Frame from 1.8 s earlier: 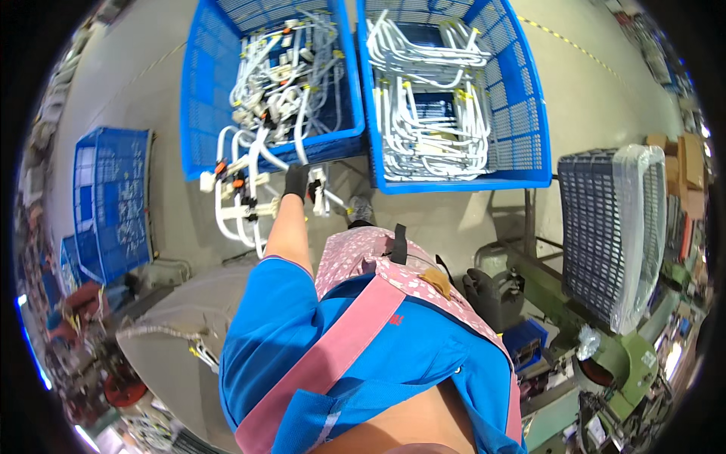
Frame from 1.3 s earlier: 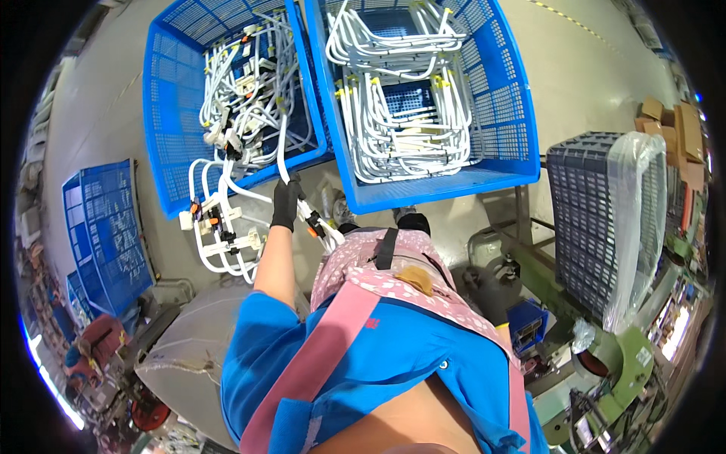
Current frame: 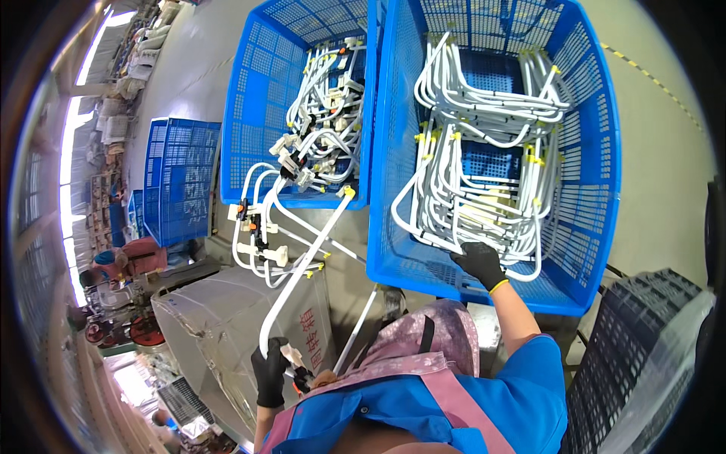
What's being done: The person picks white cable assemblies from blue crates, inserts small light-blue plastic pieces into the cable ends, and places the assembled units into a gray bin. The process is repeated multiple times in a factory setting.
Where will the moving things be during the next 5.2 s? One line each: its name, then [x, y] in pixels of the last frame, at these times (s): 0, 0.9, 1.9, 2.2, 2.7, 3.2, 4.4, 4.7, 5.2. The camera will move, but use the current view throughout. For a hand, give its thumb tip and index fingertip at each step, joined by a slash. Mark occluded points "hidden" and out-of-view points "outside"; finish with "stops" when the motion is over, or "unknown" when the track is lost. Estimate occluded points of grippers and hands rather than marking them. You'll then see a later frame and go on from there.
white bent tube with orange-black fitting: [270, 327] [197, 349] outside outside outside outside outside outside outside
white U-shaped tube with yellow caps: [456, 246] outside outside outside outside [501, 453] outside outside outside
light-blue round plastic piece: hidden hidden hidden hidden hidden [658, 377] outside outside outside
left hand: [274, 342]/[284, 344] [204, 359]/[209, 351] outside outside [649, 410]/[653, 396] [654, 368]/[660, 359] outside outside outside
right hand: [451, 257]/[462, 253] outside outside outside outside outside outside outside outside

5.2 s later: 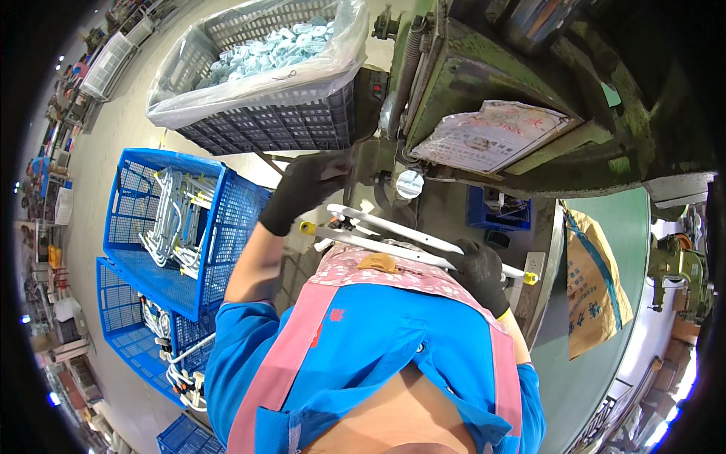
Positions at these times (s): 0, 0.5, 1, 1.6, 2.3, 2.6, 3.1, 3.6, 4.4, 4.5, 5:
white bent tube with orange-black fitting: [403, 233] [387, 181] [389, 184] [393, 181] [390, 180] [390, 181] [397, 184] [396, 182] [392, 181] stops
white U-shaped tube with yellow caps: [383, 247] [369, 210] [378, 208] [379, 233] [403, 176] [405, 173] [407, 171] [411, 171] [411, 175] stops
light-blue round plastic piece: hidden hidden hidden hidden hidden hidden hidden hidden [337, 237] [361, 239] [354, 208]
left hand: [348, 183]/[348, 166] [323, 179]/[324, 159] [329, 174]/[332, 158] [322, 182]/[333, 164] [326, 181]/[332, 168] [324, 183]/[332, 170] [324, 183]/[332, 171] [325, 179]/[332, 162] [352, 223]/[359, 208] [367, 253]/[379, 234] [349, 186]/[369, 188]
right hand: [451, 265]/[448, 257] [444, 215]/[437, 199] [443, 223]/[436, 203] [434, 241]/[434, 228] [444, 208]/[443, 190] [445, 203]/[446, 187] [438, 222]/[443, 194] [436, 229]/[441, 199] [425, 226]/[455, 184] stops

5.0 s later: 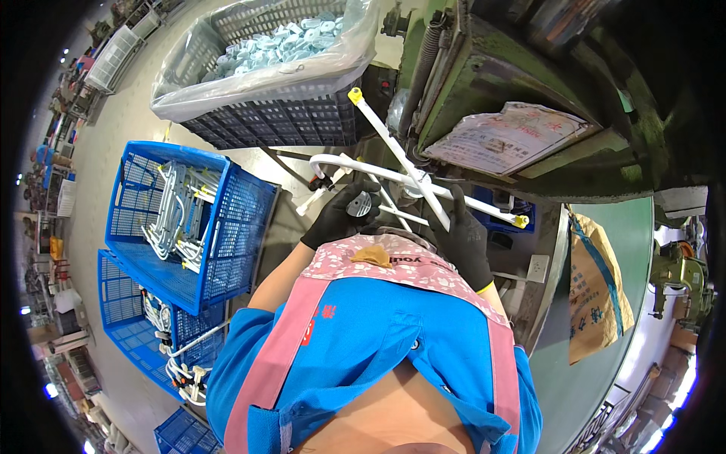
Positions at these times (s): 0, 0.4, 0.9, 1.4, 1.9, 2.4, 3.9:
white bent tube with orange-black fitting: [395, 177] [398, 178] [411, 183] [418, 186] [415, 186] [406, 183] [416, 187]
white U-shaped tube with yellow caps: [413, 174] [414, 178] [419, 187] [431, 202] [423, 193] [406, 178] [416, 181]
light-blue round plastic piece: [360, 205] [365, 205] [387, 187] [397, 183] [406, 180] [412, 180] [434, 188]
left hand: [355, 183]/[375, 186] [362, 184]/[379, 174] [391, 202]/[392, 174] [433, 198]/[418, 178] [393, 191]/[396, 169] [366, 178]/[374, 152] [373, 174]/[385, 155]
right hand: [431, 221]/[460, 184] [431, 220]/[458, 183] [431, 222]/[453, 186] [434, 217]/[440, 202] [433, 218]/[441, 200] [447, 205]/[460, 180] [458, 214]/[471, 212]

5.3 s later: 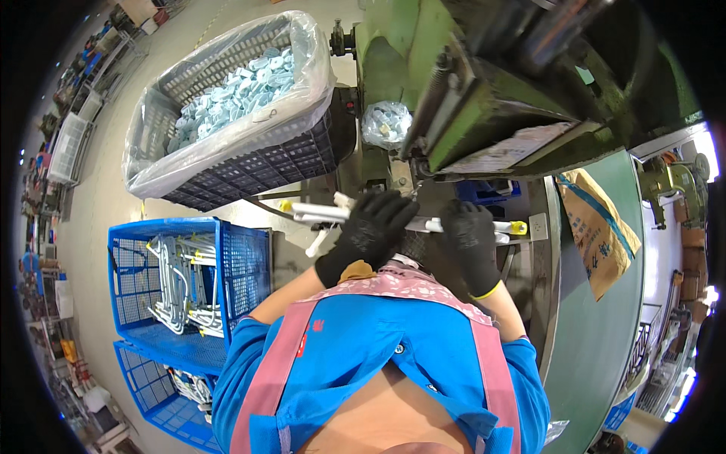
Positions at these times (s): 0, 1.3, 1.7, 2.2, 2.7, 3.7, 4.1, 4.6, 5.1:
white bent tube with orange-black fitting: [417, 227] [362, 269] [371, 255] [372, 247] [363, 245] [423, 252] [414, 246] [406, 235] [389, 195]
white U-shaped tube with yellow caps: [417, 221] [393, 241] [380, 241] [380, 234] [366, 228] [421, 240] [412, 234] [410, 222] [398, 208]
light-blue round plastic piece: hidden hidden hidden [287, 82] [291, 75] [413, 191] stops
left hand: [397, 238]/[411, 204] [257, 216]/[255, 215] [274, 81]/[276, 73] [293, 87]/[293, 81] [296, 83]/[302, 74] [407, 212]/[419, 199] [403, 201]/[397, 193] [386, 209]/[381, 193] [346, 209]/[340, 194]
right hand: [437, 233]/[443, 221] [448, 257]/[452, 251] [426, 272]/[428, 257] [417, 283]/[420, 269] [412, 257]/[410, 243] [458, 250]/[454, 239] [447, 248]/[445, 234] [445, 238]/[444, 217] [431, 205]/[426, 186]

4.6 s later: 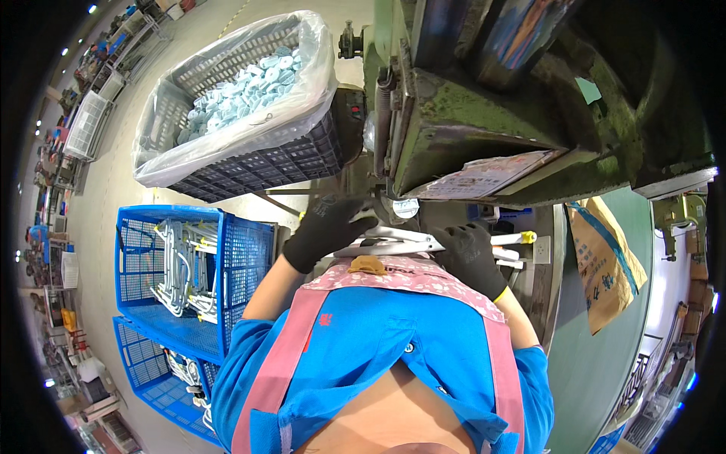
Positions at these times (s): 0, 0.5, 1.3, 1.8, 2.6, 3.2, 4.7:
white bent tube with orange-black fitting: [397, 247] [380, 206] [378, 199] [377, 198] [381, 209] [372, 197] [406, 204]
white U-shaped tube with yellow caps: [403, 235] [389, 220] [393, 210] [394, 209] [382, 199] [379, 194] [410, 201]
light-blue round plastic piece: hidden hidden hidden hidden [331, 236] [377, 240] [403, 202]
left hand: [375, 221]/[372, 203] [336, 217]/[331, 202] [334, 205]/[331, 192] [335, 202]/[329, 189] [338, 211]/[343, 213] [392, 249]/[397, 234] [421, 216]/[392, 175]
right hand: [437, 255]/[438, 233] [424, 220]/[420, 200] [421, 212]/[419, 193] [435, 207]/[430, 190] [443, 230]/[440, 209] [439, 229]/[447, 207] [426, 225]/[438, 206]

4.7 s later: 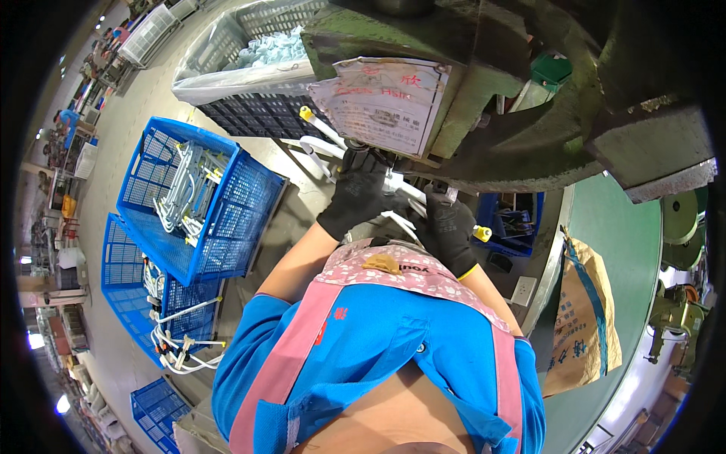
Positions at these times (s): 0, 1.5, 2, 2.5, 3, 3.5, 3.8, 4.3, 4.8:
white bent tube with orange-black fitting: [397, 187] [394, 185] [392, 184] [383, 186] [354, 278] [314, 339] [262, 373] [189, 443] outside
white U-shaped tube with yellow caps: [403, 186] [394, 179] [392, 179] [383, 180] [351, 272] [314, 330] [261, 368] outside outside
light-blue round plastic piece: hidden [368, 198] [367, 200] [364, 202] hidden hidden hidden hidden outside
light-blue round plastic piece: [392, 182] [410, 188] [407, 190] [400, 190] [374, 274] [342, 330] [291, 374] [205, 444] outside
left hand: [406, 201]/[390, 153] [361, 160]/[364, 155] [357, 157]/[362, 150] [342, 164]/[351, 148] [322, 279]/[318, 271] [293, 345]/[289, 348] [241, 385]/[241, 390] outside outside
right hand: [410, 214]/[428, 200] [431, 217]/[443, 204] [431, 215]/[444, 202] [429, 221]/[439, 202] [406, 285]/[410, 271] [372, 324]/[368, 317] [318, 362]/[313, 356] [200, 423]/[195, 429] outside

